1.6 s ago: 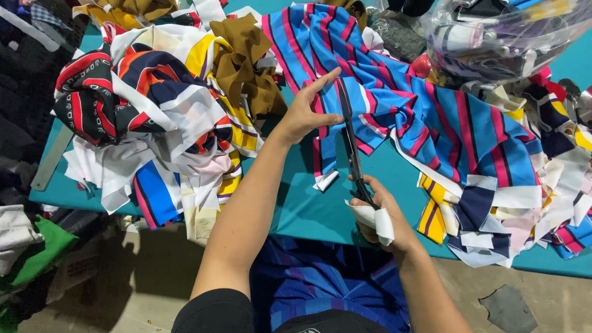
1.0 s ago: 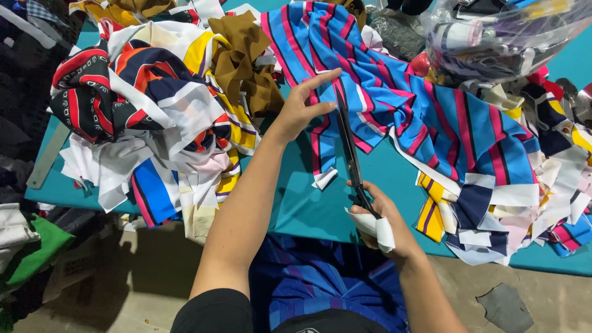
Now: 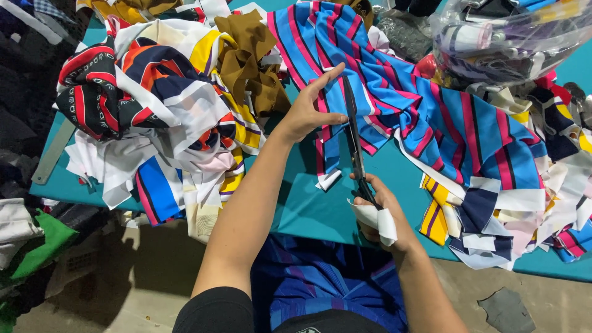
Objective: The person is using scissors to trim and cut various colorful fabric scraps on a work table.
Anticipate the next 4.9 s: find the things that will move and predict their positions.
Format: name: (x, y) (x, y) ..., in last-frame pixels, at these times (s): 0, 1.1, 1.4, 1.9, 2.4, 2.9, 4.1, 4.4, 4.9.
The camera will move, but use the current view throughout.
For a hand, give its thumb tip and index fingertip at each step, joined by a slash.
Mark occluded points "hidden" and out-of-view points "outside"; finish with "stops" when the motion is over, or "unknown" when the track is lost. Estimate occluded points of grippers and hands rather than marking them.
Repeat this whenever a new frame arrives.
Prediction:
large black scissors: (357, 157) (359, 161) (357, 159) (355, 157) (356, 159) (355, 155) (355, 154) (367, 174) (398, 86)
blue and pink striped fabric: (402, 103) (404, 103) (403, 103) (402, 103) (401, 103) (402, 103) (402, 104) (399, 103) (384, 101)
left hand: (344, 119)/(338, 65) (342, 102)/(341, 67) (339, 112)/(339, 67) (341, 113)/(339, 67) (337, 103)/(337, 66) (344, 117)/(342, 68) (340, 122)/(336, 65) (320, 88)/(326, 63) (321, 95)/(329, 69)
right hand: (355, 198)/(347, 178) (356, 203)/(349, 181) (356, 201)/(347, 180) (351, 199)/(347, 178) (353, 202)/(348, 181) (351, 198)/(345, 176) (348, 196)/(345, 174) (363, 215)/(370, 182) (383, 144)/(406, 93)

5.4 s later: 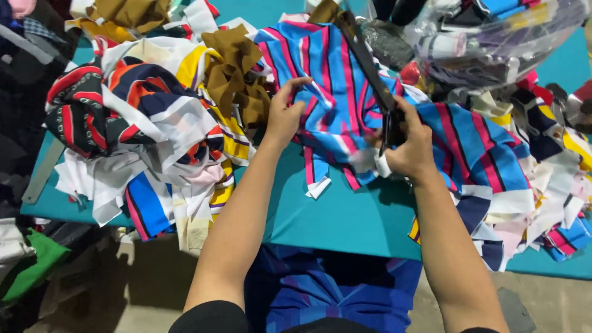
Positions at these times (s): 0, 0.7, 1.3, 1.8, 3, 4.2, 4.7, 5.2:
large black scissors: (380, 91) (429, 78) (416, 77) (420, 70) (380, 83) (388, 83) (404, 77) (372, 92)
blue and pink striped fabric: (370, 116) (385, 118) (386, 113) (385, 106) (369, 104) (379, 105) (385, 102) (406, 91)
left hand: (302, 117)/(315, 84) (308, 123)/(324, 109) (339, 66)/(333, 35) (364, 35)/(363, 35) (323, 96)/(319, 77) (330, 53)/(325, 46) (328, 85)/(318, 78) (329, 145)/(328, 149)
right hand: (368, 139)/(390, 97) (416, 118)/(439, 82) (396, 109)/(437, 83) (398, 106)/(440, 80) (373, 123)/(398, 89) (396, 131)/(406, 90) (392, 120)/(422, 84) (374, 132)/(391, 93)

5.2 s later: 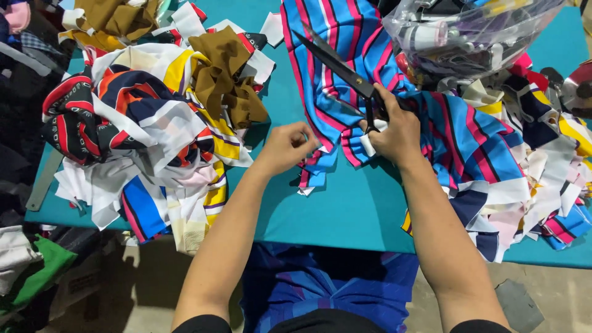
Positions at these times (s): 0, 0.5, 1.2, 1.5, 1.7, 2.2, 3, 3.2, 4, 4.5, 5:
large black scissors: (357, 84) (369, 77) (368, 79) (349, 85) (369, 74) (365, 76) (372, 176) (360, 182) (340, 162) (334, 150) (332, 150)
blue and pink striped fabric: (388, 81) (394, 81) (394, 83) (392, 87) (398, 90) (398, 91) (387, 103) stops
left hand: (315, 140)/(314, 145) (319, 113)/(309, 109) (317, 99)/(308, 56) (326, 112)/(331, 93) (321, 107)/(329, 99) (318, 104)/(328, 94) (320, 107)/(321, 82) (321, 110)/(324, 84) (319, 101)/(319, 78) (322, 117)/(312, 69) (320, 116)/(310, 70)
right hand: (361, 124)/(375, 85) (356, 118)/(385, 84) (351, 114)/(381, 80) (356, 125)/(366, 87) (367, 115)/(387, 80) (338, 124)/(361, 89) (387, 219)/(368, 249) (387, 221)/(361, 192) (348, 197)/(329, 180) (337, 185)/(328, 160) (332, 186)/(326, 163)

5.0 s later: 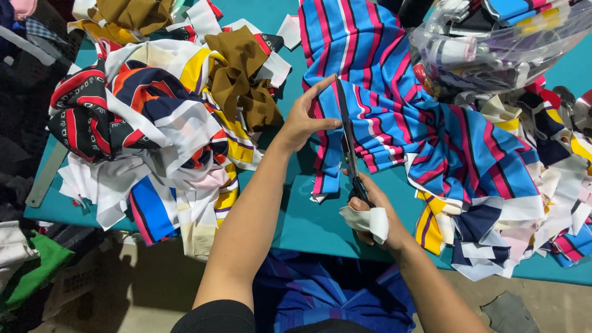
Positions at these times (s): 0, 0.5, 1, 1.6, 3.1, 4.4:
left hand: (338, 123)/(329, 76) (340, 127)/(332, 76) (334, 111)/(328, 72) (337, 124)/(333, 76) (337, 119)/(332, 78) (334, 120)/(327, 72)
right hand: (351, 197)/(342, 172) (347, 202)/(341, 175) (345, 203)/(341, 178) stops

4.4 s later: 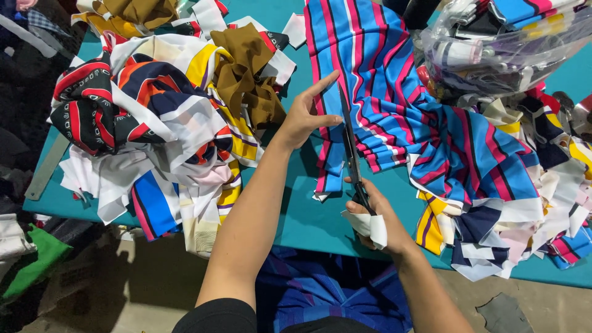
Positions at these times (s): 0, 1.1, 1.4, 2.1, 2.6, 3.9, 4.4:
large black scissors: (353, 163) (355, 163) (355, 163) (356, 163) (357, 161) (420, 144) (370, 81)
blue and pink striped fabric: (409, 114) (409, 114) (409, 114) (409, 114) (410, 114) (400, 115) (407, 95)
left hand: (340, 119)/(334, 71) (343, 122)/(335, 71) (343, 122)/(335, 70) (346, 122)/(337, 72) (346, 124)/(337, 73) (322, 101)/(327, 74) (321, 89)/(325, 76)
right hand: (347, 203)/(343, 180) (351, 200)/(343, 182) (347, 200)/(342, 182) (351, 201)/(344, 182) (350, 197)/(343, 180) (389, 184)/(420, 142) (369, 123)/(386, 85)

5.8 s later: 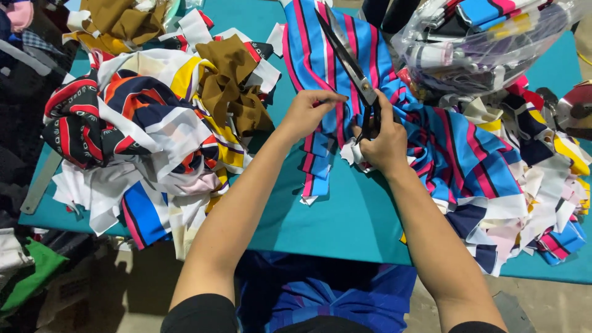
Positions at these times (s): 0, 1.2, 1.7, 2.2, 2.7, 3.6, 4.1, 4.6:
large black scissors: (364, 86) (382, 97) (365, 180) (344, 154) (342, 144) (335, 147) stops
blue and pink striped fabric: (402, 106) (370, 110) (386, 115) stops
left hand: (336, 103)/(348, 96) (324, 113)/(324, 85) (324, 114)/(326, 86) (324, 119)/(317, 77) (317, 103)/(306, 66) (322, 111)/(308, 69) stops
right hand: (354, 129)/(376, 91) (380, 126)/(371, 114) (391, 223)/(368, 195) (355, 198)/(347, 173) (352, 192)/(341, 155) (357, 192)/(339, 156) (352, 194)/(337, 152) (351, 187)/(339, 153)

